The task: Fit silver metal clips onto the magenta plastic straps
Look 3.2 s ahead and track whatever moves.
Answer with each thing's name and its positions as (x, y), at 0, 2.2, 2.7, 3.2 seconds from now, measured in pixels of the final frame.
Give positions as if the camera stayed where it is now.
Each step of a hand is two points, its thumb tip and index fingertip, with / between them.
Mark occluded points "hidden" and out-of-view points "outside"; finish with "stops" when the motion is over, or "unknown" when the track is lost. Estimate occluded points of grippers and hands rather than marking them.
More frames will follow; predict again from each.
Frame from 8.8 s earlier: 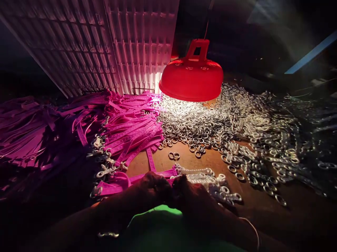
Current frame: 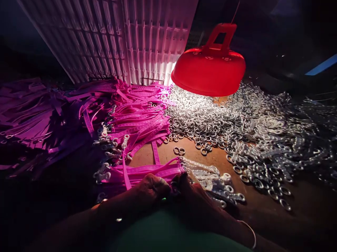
magenta plastic strap: hidden hidden (148, 139) (149, 150)
silver metal clip with white cord: hidden hidden (264, 144) (257, 125)
left hand: (174, 186)/(166, 201) (154, 130)/(155, 126) (157, 119)/(155, 112) (174, 137)/(169, 139)

